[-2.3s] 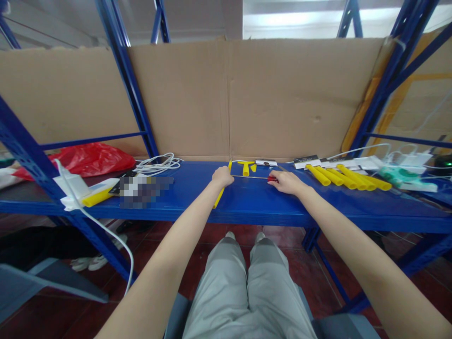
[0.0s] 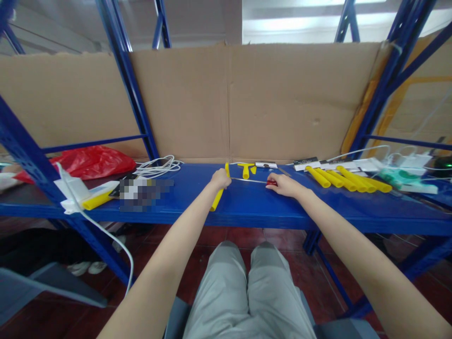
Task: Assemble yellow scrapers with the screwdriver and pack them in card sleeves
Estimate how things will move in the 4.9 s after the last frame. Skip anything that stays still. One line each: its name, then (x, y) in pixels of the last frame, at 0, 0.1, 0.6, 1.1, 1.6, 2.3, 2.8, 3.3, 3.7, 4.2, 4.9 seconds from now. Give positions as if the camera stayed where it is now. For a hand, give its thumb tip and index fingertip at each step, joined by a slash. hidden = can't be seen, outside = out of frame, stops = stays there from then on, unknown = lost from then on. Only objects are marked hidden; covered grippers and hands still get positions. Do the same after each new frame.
red-handled screwdriver: (260, 182) (260, 183) (260, 182) (260, 181) (261, 181) (263, 182) (263, 182) (264, 181) (266, 182) (272, 181) (273, 178)
right hand: (267, 185)/(268, 183) (268, 186)/(268, 182) (268, 185)/(270, 184) (268, 183)/(270, 184) (268, 183)/(269, 183) (270, 183)/(272, 184) (270, 183)/(272, 183) (271, 183)/(273, 184) (274, 183)/(275, 183) (280, 181)/(279, 180) (282, 180)/(281, 177)

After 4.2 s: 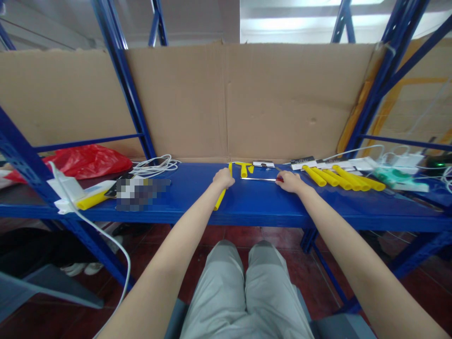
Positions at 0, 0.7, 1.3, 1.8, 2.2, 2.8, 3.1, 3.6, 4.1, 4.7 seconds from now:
yellow scraper: (224, 189) (225, 190) (235, 182) (231, 180) (223, 182) (215, 187) (215, 185) (214, 169) (201, 173) (219, 185)
left hand: (229, 181)/(229, 179) (232, 182)/(231, 176) (238, 185)/(236, 179) (235, 183)/(229, 177) (232, 182)/(226, 175) (228, 181)/(231, 175) (227, 179)/(234, 177) (222, 161)/(227, 152) (198, 164)/(187, 154) (224, 176)/(226, 176)

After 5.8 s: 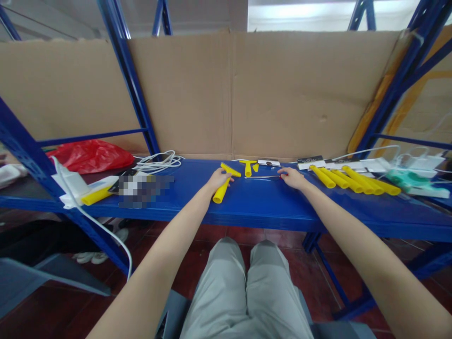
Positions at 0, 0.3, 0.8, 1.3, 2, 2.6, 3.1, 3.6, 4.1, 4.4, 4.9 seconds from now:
yellow scraper: (225, 185) (225, 186) (226, 187) (226, 187) (225, 187) (225, 187) (224, 187) (224, 186) (230, 188) (237, 189) (244, 192)
left hand: (231, 174)/(230, 170) (232, 175)/(231, 171) (233, 175)/(232, 172) (232, 176)/(232, 172) (232, 176)/(232, 173) (232, 176)/(232, 172) (232, 176)/(231, 171) (233, 175)/(231, 171) (237, 175)/(237, 171) (245, 177)/(247, 173) (252, 179)/(254, 176)

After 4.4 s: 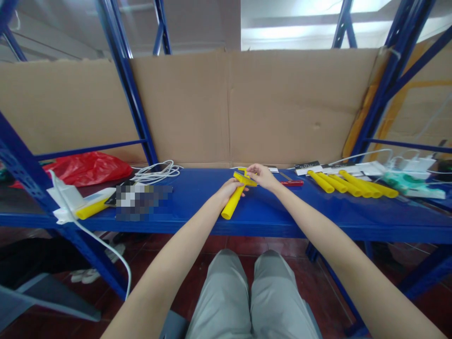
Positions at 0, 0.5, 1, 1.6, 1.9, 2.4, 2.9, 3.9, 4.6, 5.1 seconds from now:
yellow scraper: (237, 197) (244, 199) stops
red-handled screwdriver: (278, 185) (278, 185) (278, 185) (278, 185) (278, 185) (278, 185) (279, 183) (276, 184) (273, 168) (277, 172)
left hand: (245, 184)/(246, 180) (252, 186)/(254, 183) (252, 188)/(253, 183) (253, 188)/(252, 183) (254, 188)/(254, 183) (254, 189)/(255, 184) (254, 189)/(255, 185) (254, 189)/(255, 185) (253, 188)/(253, 184) (249, 187)/(248, 182)
right hand: (246, 173)/(247, 172) (246, 179)/(246, 177) (247, 180)/(249, 176) (249, 180)/(251, 176) (249, 180)/(252, 175) (286, 174)/(289, 169) (282, 179)/(285, 178) (279, 185)/(278, 185) (282, 174)/(282, 170) (284, 175)/(286, 171)

